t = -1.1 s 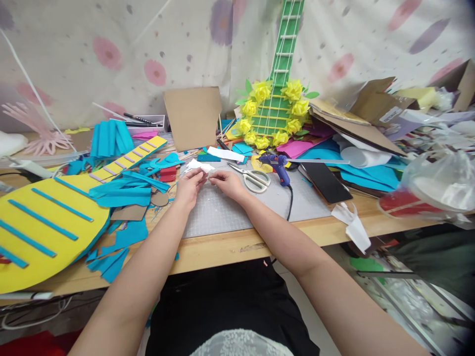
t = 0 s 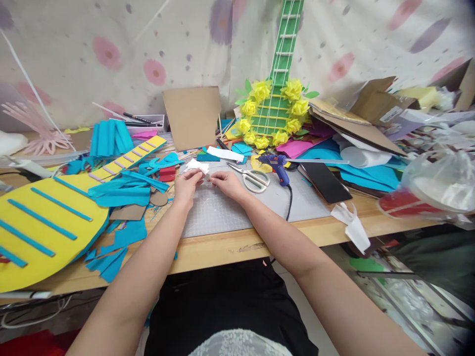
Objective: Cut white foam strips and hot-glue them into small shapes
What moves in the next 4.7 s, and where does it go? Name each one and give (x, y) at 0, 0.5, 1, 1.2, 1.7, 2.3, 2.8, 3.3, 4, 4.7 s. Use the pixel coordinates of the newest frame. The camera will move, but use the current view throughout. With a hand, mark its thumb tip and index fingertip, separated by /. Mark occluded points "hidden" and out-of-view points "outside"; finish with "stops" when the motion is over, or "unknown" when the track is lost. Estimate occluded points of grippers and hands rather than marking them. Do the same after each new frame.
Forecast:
white foam strip: (205, 170) (205, 171) (205, 173) (205, 173) (210, 172) (213, 167) (212, 168) (211, 165) (217, 166) (213, 170)
left hand: (204, 172)/(201, 170) (204, 172)/(201, 168) (205, 172)/(201, 167) (205, 172)/(201, 167) (207, 173)/(201, 167) (207, 174)/(195, 171) (210, 175)/(196, 175) (207, 175)/(195, 175) (194, 164)/(192, 166) (211, 172)/(210, 171)
right hand: (210, 179)/(207, 183) (210, 179)/(207, 183) (210, 180)/(207, 184) (209, 180)/(205, 184) (208, 182)/(206, 186) (216, 163)/(215, 166) (218, 162)/(216, 165) (205, 179)/(210, 168) (211, 175)/(221, 170) (215, 166)/(219, 167)

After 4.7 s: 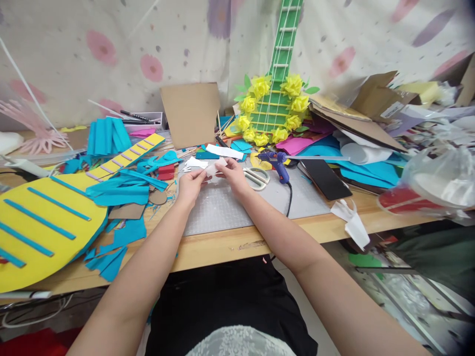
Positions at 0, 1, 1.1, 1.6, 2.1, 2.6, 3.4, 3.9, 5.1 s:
right hand: (214, 164)/(218, 165) (214, 164)/(217, 166) (213, 164)/(217, 166) (205, 174)/(212, 164) (213, 163)/(224, 155) (215, 164)/(222, 157) (210, 169)/(219, 158) stops

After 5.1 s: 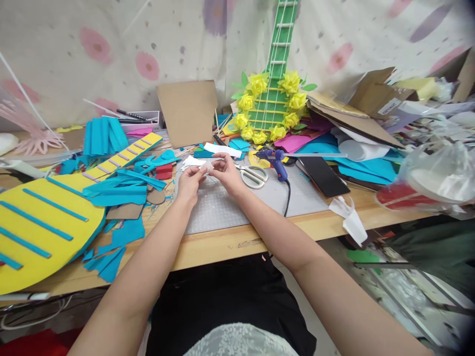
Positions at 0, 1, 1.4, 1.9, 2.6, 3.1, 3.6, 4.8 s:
left hand: (209, 166)/(199, 173) (208, 166)/(207, 168) (209, 165)/(205, 170) (209, 166)/(198, 173) (209, 167)/(207, 168) stops

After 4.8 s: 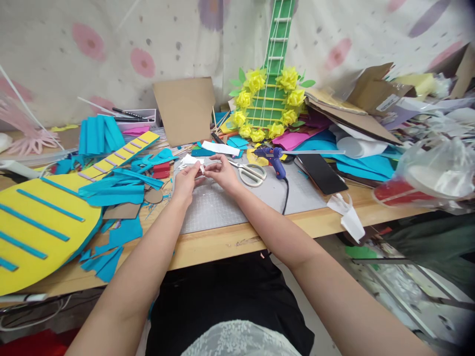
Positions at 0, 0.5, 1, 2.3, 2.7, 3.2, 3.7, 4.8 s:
blue hot glue gun: (272, 155) (272, 155) (271, 156) (223, 164) (223, 165) (223, 164) (224, 163) (245, 149)
left hand: (203, 163)/(203, 167) (196, 163)/(196, 164) stops
right hand: (203, 173)/(210, 160) (214, 171)/(217, 162) (269, 165)/(278, 166) (216, 171)/(223, 177) (215, 173)/(220, 173) (216, 172)/(219, 169) (216, 170)/(220, 169) (235, 152)/(237, 162)

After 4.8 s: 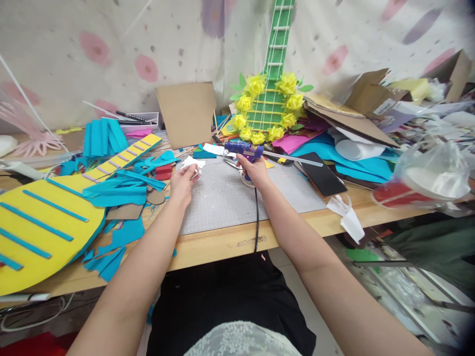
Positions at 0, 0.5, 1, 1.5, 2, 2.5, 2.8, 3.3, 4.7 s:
blue hot glue gun: (246, 151) (275, 152) (275, 154) stops
right hand: (236, 154)/(238, 164) (265, 155)/(269, 157) unknown

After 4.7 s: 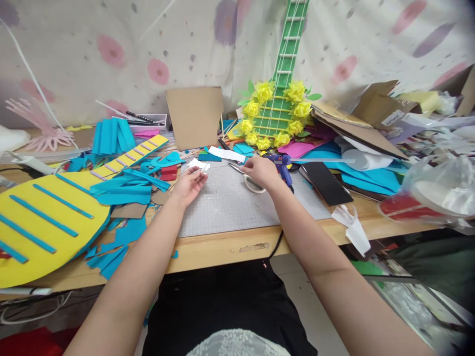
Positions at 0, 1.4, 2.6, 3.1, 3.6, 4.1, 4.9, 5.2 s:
white-handled scissors: (248, 177) (227, 181) stops
right hand: (239, 170)/(243, 170) (225, 187)/(233, 183) (228, 186)/(236, 182) stops

